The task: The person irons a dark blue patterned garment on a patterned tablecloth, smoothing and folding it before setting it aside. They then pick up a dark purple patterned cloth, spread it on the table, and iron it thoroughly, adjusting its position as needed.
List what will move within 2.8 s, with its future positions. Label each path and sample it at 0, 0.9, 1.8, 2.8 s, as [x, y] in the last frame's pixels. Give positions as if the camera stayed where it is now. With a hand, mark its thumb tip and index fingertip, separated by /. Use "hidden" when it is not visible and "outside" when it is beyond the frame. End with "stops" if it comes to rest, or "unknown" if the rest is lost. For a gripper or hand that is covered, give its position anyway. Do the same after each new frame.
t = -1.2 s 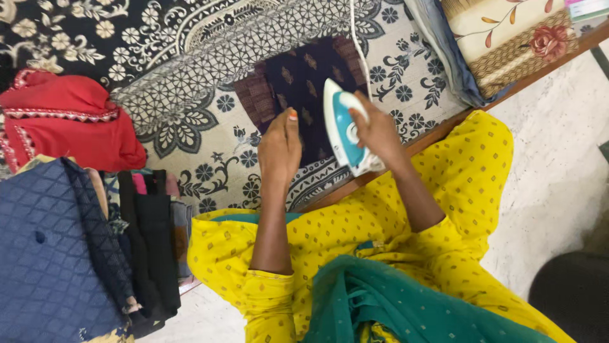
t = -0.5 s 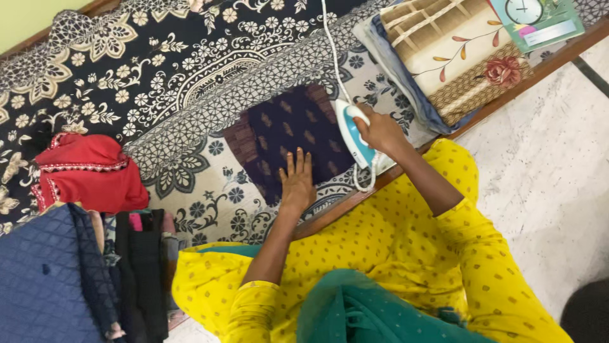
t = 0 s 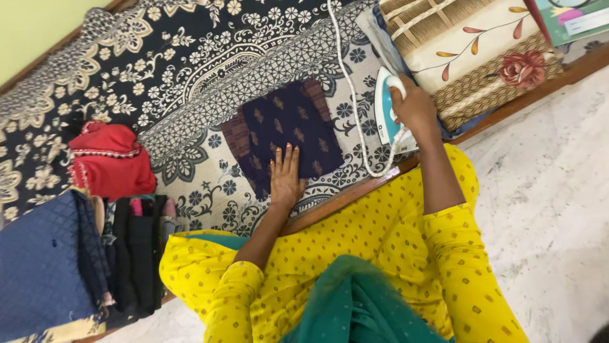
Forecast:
white and teal iron: [390, 109] [385, 118] [373, 103] [329, 90]
dark purple patterned cloth: [284, 133] [294, 144] [288, 117] [276, 122]
left hand: [302, 179]/[294, 145] [263, 90]/[274, 102] [248, 131]/[249, 127] [266, 144]/[260, 135]
right hand: [391, 89]/[397, 77] [385, 97]/[392, 83] [370, 90]/[376, 74] [339, 89]/[342, 73]

